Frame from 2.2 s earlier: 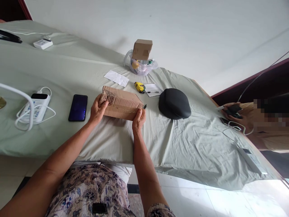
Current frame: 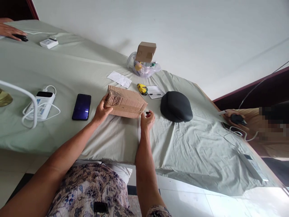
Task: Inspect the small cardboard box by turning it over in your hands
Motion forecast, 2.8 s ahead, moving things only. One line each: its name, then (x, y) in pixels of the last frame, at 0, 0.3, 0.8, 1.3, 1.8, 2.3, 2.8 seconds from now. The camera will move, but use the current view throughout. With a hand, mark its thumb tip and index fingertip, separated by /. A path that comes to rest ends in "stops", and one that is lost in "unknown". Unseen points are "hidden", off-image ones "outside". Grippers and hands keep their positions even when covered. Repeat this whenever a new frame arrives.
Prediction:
black marker pen: (148, 114) (151, 110) (126, 110) (120, 115) (151, 108) hidden hidden
left hand: (112, 108)/(110, 94) (112, 108)/(110, 94) (115, 108)/(110, 95) (115, 109)/(111, 95) (111, 110)/(110, 97) (98, 103)/(98, 90) (86, 101)/(79, 94)
right hand: (144, 113)/(147, 111) (149, 113)/(151, 115) (123, 113)/(124, 110) (119, 118)/(119, 116) (148, 110)/(149, 106) (140, 116)/(140, 114) (145, 114)/(147, 109)

